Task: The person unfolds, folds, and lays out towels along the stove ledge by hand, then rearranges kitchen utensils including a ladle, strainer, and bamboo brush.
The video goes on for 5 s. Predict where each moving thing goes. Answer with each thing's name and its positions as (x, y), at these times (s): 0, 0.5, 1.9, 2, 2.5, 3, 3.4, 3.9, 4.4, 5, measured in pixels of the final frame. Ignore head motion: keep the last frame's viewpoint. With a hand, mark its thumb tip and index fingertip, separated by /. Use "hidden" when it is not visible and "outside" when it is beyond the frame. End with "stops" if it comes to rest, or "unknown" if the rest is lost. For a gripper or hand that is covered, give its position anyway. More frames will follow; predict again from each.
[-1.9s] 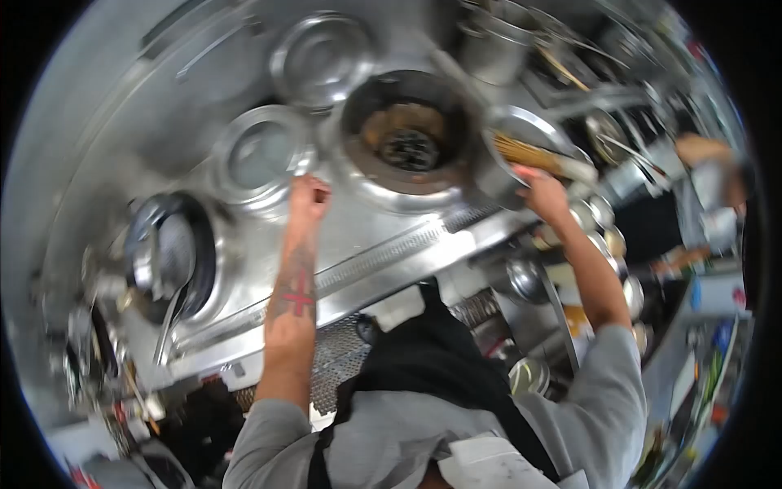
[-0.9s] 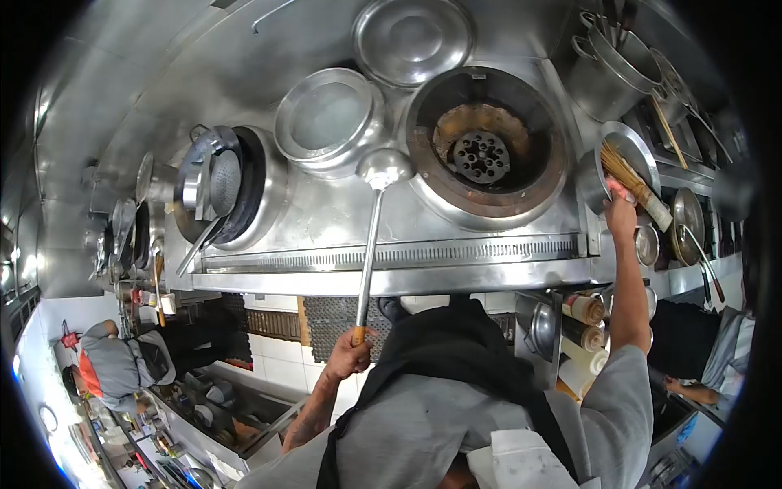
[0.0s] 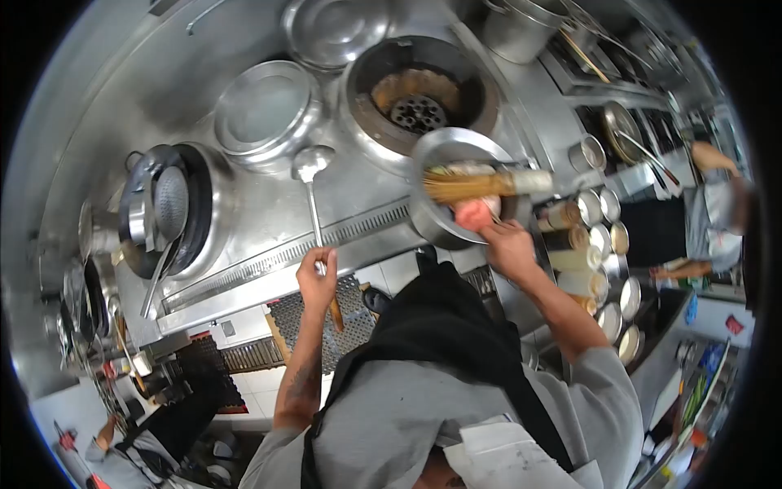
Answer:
steel ladle with orange wooden handle: (315, 222) (336, 228) (336, 228) (336, 228) (336, 228) (336, 228) (336, 228) (336, 228) (322, 238) (220, 242)
wide-rimmed steel pot: (462, 187) (460, 195) (460, 195) (460, 195) (462, 193) (524, 149) (549, 101) (555, 105) stops
bamboo wok brush: (486, 185) (476, 202) (498, 177) (499, 175) (580, 110) stops
blue-gray towel: hidden hidden (465, 209) (464, 195) (324, 197) (323, 271) (332, 290) (287, 345) (233, 390) (231, 363)
left hand: (335, 254)/(330, 253) (452, 246)/(447, 235) (446, 189)/(438, 173) (438, 162)/(434, 150) (263, 171)/(269, 154) (267, 270)/(261, 257) (286, 294)/(277, 276) (224, 375)/(225, 352) (216, 384)/(215, 378) (209, 362)/(210, 357)
right hand: (488, 240)/(485, 235) (496, 219)/(489, 193) (491, 192)/(483, 179) (490, 190)/(481, 172) (507, 224)/(502, 219) (558, 180)/(558, 181) (565, 119)/(561, 124) (336, 302)/(330, 260) (327, 285)/(333, 288) (262, 271)/(261, 259)

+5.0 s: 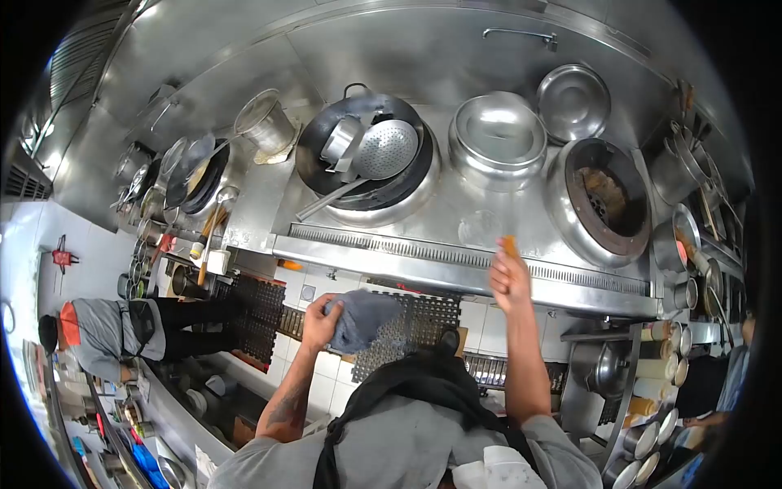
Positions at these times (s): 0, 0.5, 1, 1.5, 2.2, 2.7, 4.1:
steel ladle with orange wooden handle: (503, 202) (369, 181) stops
blue-gray towel: (363, 318) (359, 326) (385, 367) (369, 449) (340, 413) (461, 374) (386, 305)
left hand: (339, 303)/(340, 299) (347, 313)/(354, 306) (353, 342)/(355, 343) (367, 430)/(378, 422) (129, 379)/(148, 390) (279, 291)/(287, 279) (237, 256)/(259, 256)
right hand: (499, 249)/(497, 240) (409, 263)/(411, 246) (434, 370)/(435, 358) (368, 442)/(391, 430) (488, 377)/(491, 370) (574, 402)/(584, 391) (627, 310)/(621, 292)

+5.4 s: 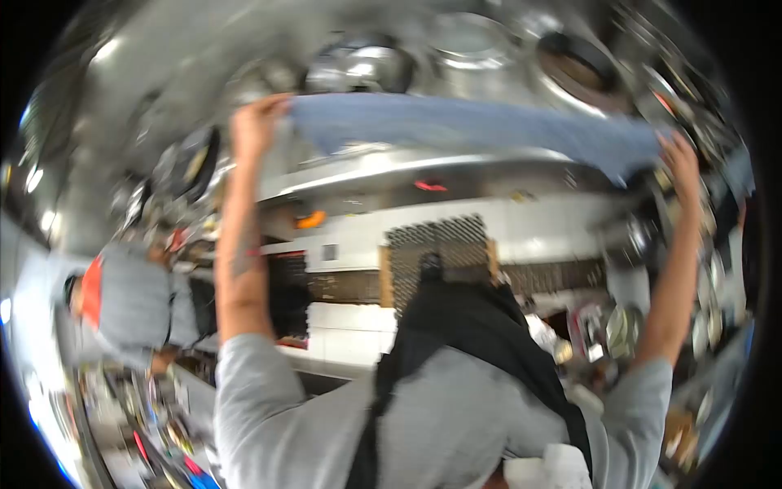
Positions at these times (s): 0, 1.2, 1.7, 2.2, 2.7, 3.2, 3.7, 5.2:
blue-gray towel: (470, 126) (470, 197) (477, 162) (409, 167) (404, 150) (414, 157) (404, 148) (443, 247)
left hand: (286, 104)/(287, 97) (331, 200)/(330, 189) (291, 181)/(297, 180) (296, 177)/(298, 181) (351, 172)/(338, 148) (322, 166)/(324, 165) (295, 143)/(297, 149) (289, 238)/(297, 237)
right hand: (666, 138)/(663, 131) (605, 189)/(603, 168) (595, 146)/(595, 147) (528, 139)/(533, 154) (470, 159)/(479, 133) (499, 167)/(503, 149) (529, 124)/(531, 117) (608, 199)/(602, 195)

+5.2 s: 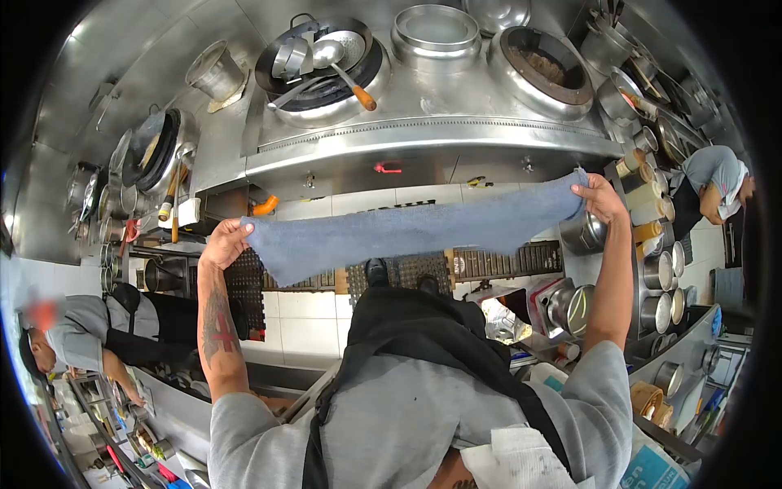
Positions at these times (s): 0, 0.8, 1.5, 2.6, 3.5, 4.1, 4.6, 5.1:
blue-gray towel: (413, 230) (384, 146) (423, 141) (400, 160) (388, 138) (385, 139) (408, 135) (408, 134)
left hand: (249, 226)/(258, 225) (196, 139)/(199, 136) (218, 125)/(222, 125) (266, 168)/(268, 169) (278, 141)/(270, 143) (323, 148)/(286, 144) (331, 145)/(312, 143) (399, 58)/(411, 45)
right hand: (574, 185)/(568, 181) (570, 128)/(568, 114) (610, 129)/(610, 122) (533, 137)/(540, 139) (486, 110)/(498, 113) (450, 122)/(487, 120) (467, 120)/(501, 123) (510, 185)/(514, 185)

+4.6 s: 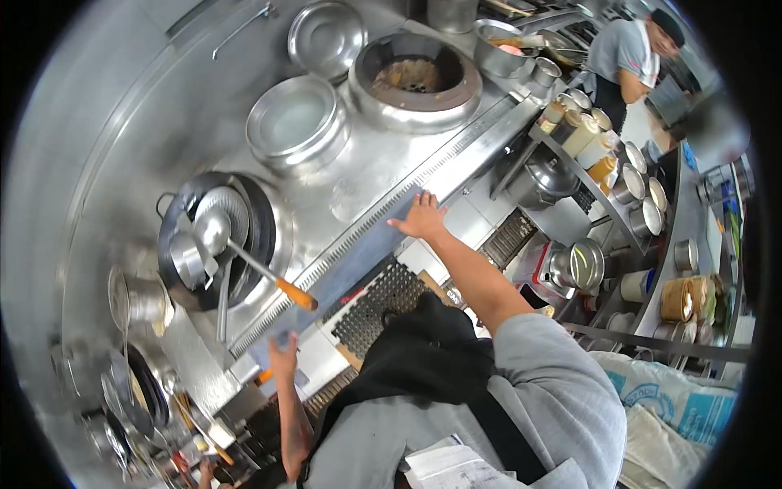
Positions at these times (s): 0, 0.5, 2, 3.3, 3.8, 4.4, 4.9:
wide-rimmed steel pot: (500, 49) (500, 49) (506, 83) (372, 158) stops
bamboo wok brush: (517, 42) (517, 42) (517, 42) (381, 158) stops
blue-gray towel: (351, 269) (330, 289) stops
metal tongs: hidden hidden hidden hidden (381, 133) (349, 186) (392, 278)
left hand: (297, 337)/(277, 337) (353, 379)/(351, 354) (379, 231)/(379, 230) (411, 144)/(392, 109) (402, 163)/(396, 149) (332, 164)/(374, 148) (407, 309)/(412, 310)
right hand: (395, 222)/(426, 194) (466, 236)/(468, 231) (527, 107)/(526, 108) (442, 126)/(441, 126) (402, 128)/(401, 117) (425, 202)/(415, 182) (425, 291)/(425, 298)

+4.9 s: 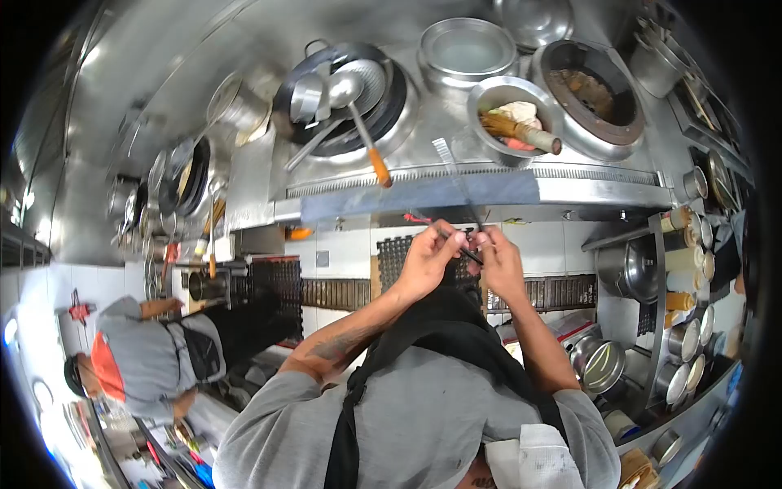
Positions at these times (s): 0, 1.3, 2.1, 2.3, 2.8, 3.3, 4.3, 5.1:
metal tongs: (462, 202) (319, 232) (337, 226) (335, 229) (330, 230) (323, 226) (325, 224) (342, 226)
left hand: (455, 233)/(457, 239) (316, 238)/(307, 236) (342, 229)/(335, 226) (334, 224)/(329, 224) (319, 221)/(317, 224) (310, 219)/(313, 221) (312, 219)/(314, 221) (326, 232)/(330, 234)
right hand: (479, 233)/(475, 240) (456, 320)/(463, 321) (455, 339)/(462, 334) (455, 349)/(463, 344) (463, 356)/(468, 352) (464, 352)/(468, 349) (474, 341)/(475, 340) (538, 285)/(536, 282)

